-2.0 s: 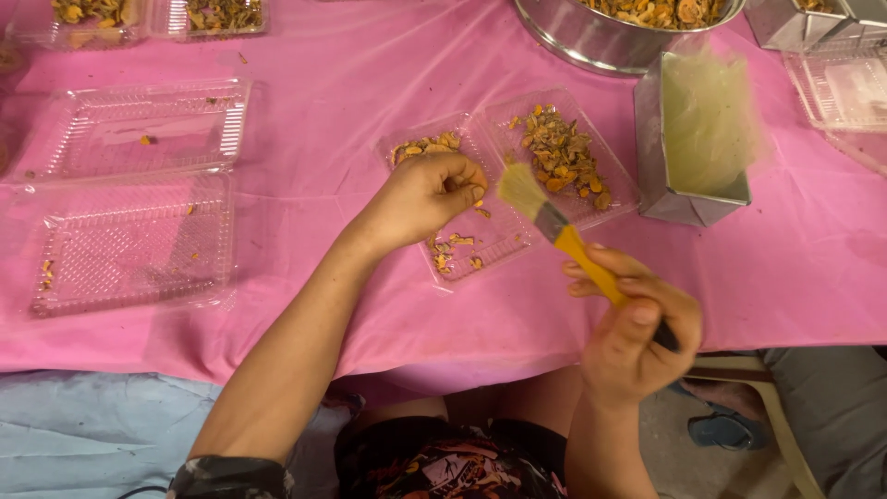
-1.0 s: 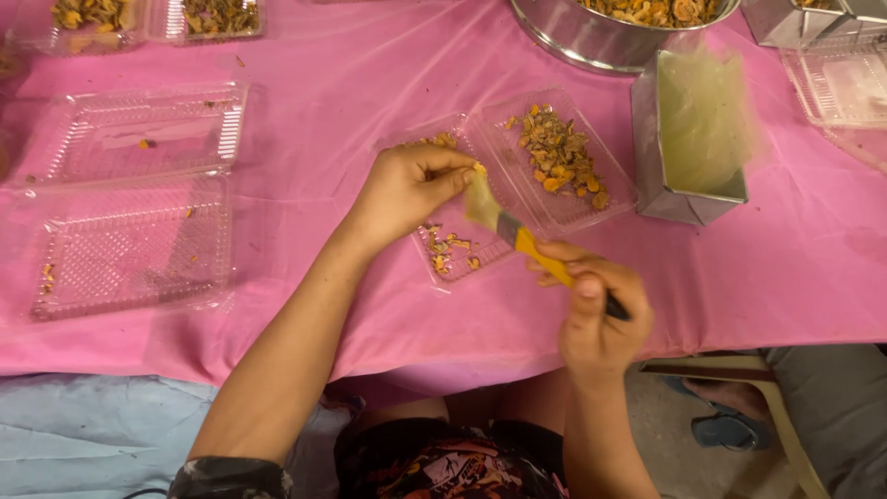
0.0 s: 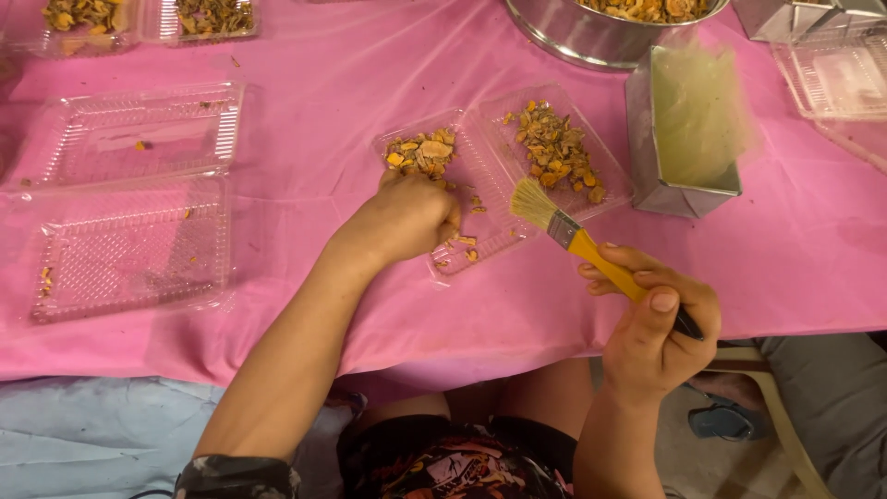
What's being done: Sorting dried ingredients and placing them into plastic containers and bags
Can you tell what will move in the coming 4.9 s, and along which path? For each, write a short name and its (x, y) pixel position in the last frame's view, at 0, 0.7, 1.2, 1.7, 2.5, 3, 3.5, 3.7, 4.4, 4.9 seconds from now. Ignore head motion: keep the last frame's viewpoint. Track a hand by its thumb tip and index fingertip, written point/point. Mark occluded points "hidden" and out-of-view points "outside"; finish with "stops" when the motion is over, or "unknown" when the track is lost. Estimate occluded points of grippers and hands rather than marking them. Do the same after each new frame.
yellow-handled paintbrush: (596, 255) (536, 293) (573, 283) (612, 280) (547, 268) (613, 285) (545, 266) (563, 266) (608, 273) (551, 277)
left hand: (451, 231)/(449, 232) (481, 185)/(490, 174) (414, 141)/(420, 138) (428, 244)/(433, 251) (453, 151)/(455, 139) (438, 234)/(440, 236) (478, 203)/(478, 205) (454, 168)/(458, 164) (480, 221)/(486, 220) (454, 165)/(461, 155)
right hand: (674, 289)/(645, 282) (592, 350)/(574, 323) (643, 333)/(612, 312) (684, 321)/(664, 305) (604, 297)/(582, 290) (677, 324)/(659, 309) (590, 314)/(576, 293) (625, 308)/(600, 300) (679, 328)/(650, 308) (607, 316)/(583, 304)

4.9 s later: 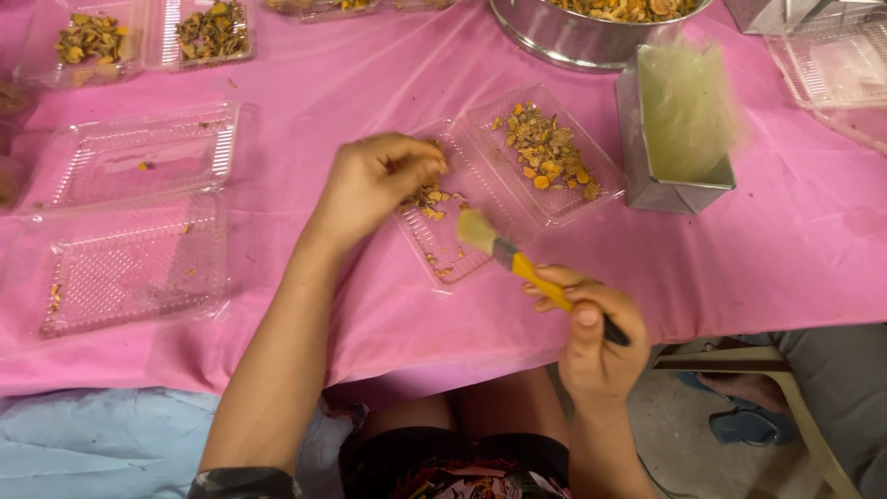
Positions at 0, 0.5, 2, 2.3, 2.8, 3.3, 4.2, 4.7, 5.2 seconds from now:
yellow-handled paintbrush: (536, 274) (508, 286) (529, 244) (566, 241) (667, 110) (546, 59) (567, 80) (520, 138) (538, 119)
clear plastic clamshell container with dried slices: (492, 186) (492, 186) (492, 186) (492, 186) (486, 182) (429, 176) stops
pale orange dried slice: hidden hidden hidden hidden hidden hidden (466, 118) (456, 109) (375, 75)
left hand: (441, 168)/(447, 158) (439, 274)/(424, 258) (453, 173)/(463, 166) (395, 152)/(403, 149) (374, 180)/(362, 149) (377, 143)/(362, 116) (472, 120)/(476, 109) (452, 108)/(455, 91) (379, 75)/(374, 50)
right hand: (591, 311)/(570, 301) (538, 308)/(525, 305) (582, 317)/(555, 286) (615, 281)/(598, 264) (678, 160)/(704, 125) (531, 88)/(535, 80) (614, 72)/(599, 71) (542, 105)/(538, 125) (571, 86)/(549, 103)

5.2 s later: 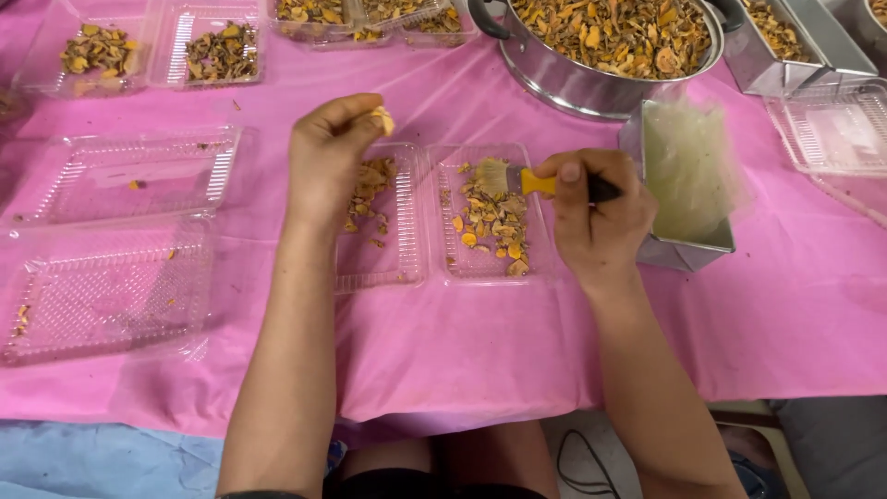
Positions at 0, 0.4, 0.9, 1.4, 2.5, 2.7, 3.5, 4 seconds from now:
yellow-handled paintbrush: (543, 183) (530, 187) (541, 182) (553, 184) (542, 188) (536, 192) (572, 183) (553, 201)
pale orange dried slice: (381, 121) (364, 151) hidden hidden hidden hidden hidden hidden
small orange dried slice: hidden hidden hidden hidden hidden hidden (470, 183) (438, 145)
left hand: (385, 121)/(382, 96) (360, 145)/(362, 140) (474, 243)/(467, 235) (470, 204)/(470, 204) (476, 230)/(471, 229) (471, 221)/(468, 222) (469, 195)/(470, 198) (436, 154)/(437, 153)
right hand: (578, 155)/(555, 167) (549, 161)/(545, 176) (563, 153)/(558, 169) (592, 158)/(568, 167) (560, 155)/(555, 175) (549, 160)/(549, 178) (615, 167)/(580, 173) (577, 162)/(562, 184)

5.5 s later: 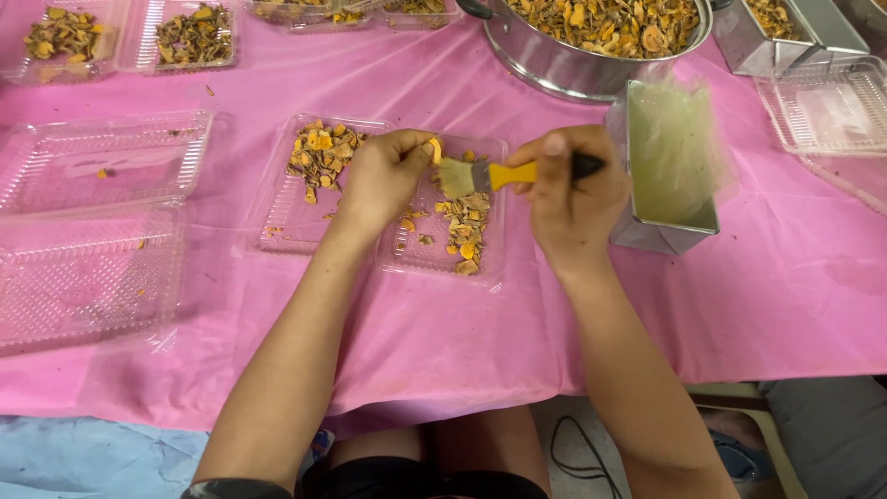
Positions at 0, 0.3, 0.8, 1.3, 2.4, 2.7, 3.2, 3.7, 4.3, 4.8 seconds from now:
yellow-handled paintbrush: (517, 173) (512, 166) (524, 156) (499, 179) (515, 162) (498, 183) (515, 156) (509, 164) (487, 150) (495, 166)
round orange dried slice: (434, 148) (368, 110) hidden hidden hidden hidden hidden hidden hidden hidden
left hand: (431, 151)/(444, 146) (359, 116)/(373, 132) (452, 226)/(438, 215) (424, 155)/(439, 147) (438, 199)/(431, 202) (424, 157)/(425, 160) (328, 145)/(322, 122) (434, 189)/(428, 190) (403, 124)/(414, 118) (423, 173)/(424, 158)
right hand: (562, 135)/(534, 162) (544, 136)/(527, 144) (557, 123)/(539, 144) (532, 144)/(517, 167) (550, 136)/(527, 153) (532, 147)/(516, 168) (559, 140)/(534, 152) (545, 138)/(530, 148) (522, 158)/(514, 158) (517, 139)/(507, 150)

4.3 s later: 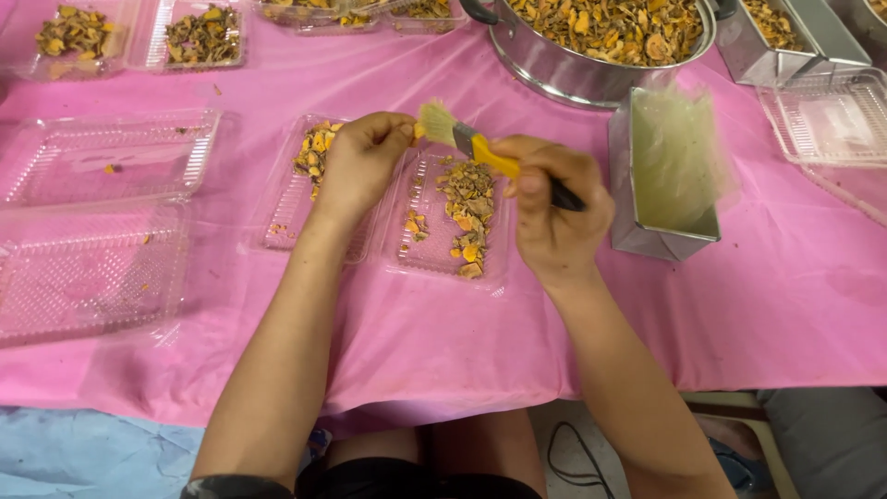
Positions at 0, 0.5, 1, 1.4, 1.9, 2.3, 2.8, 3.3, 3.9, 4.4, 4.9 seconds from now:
yellow-handled paintbrush: (495, 157) (502, 172) (515, 165) (507, 166) (497, 178) (508, 170) (508, 173) (510, 171) (486, 171) (509, 160) (508, 163)
left hand: (411, 129)/(421, 123) (429, 177)/(430, 163) (439, 178)/(435, 174) (423, 168)/(427, 169) (320, 140)/(326, 136) (292, 158)/(304, 151) (387, 180)/(377, 156) (420, 208)/(422, 212) (424, 153)/(435, 140) (443, 187)/(457, 174) (351, 170)/(349, 138)
right hand: (529, 165)/(521, 165) (524, 146)/(514, 157) (544, 141)/(525, 155) (546, 154)/(527, 163) (512, 155)/(506, 168) (525, 141)/(516, 157) (525, 144)/(521, 163) (524, 142)/(524, 159) (510, 149)/(507, 160) (540, 133)/(533, 149) (529, 137)/(524, 152)

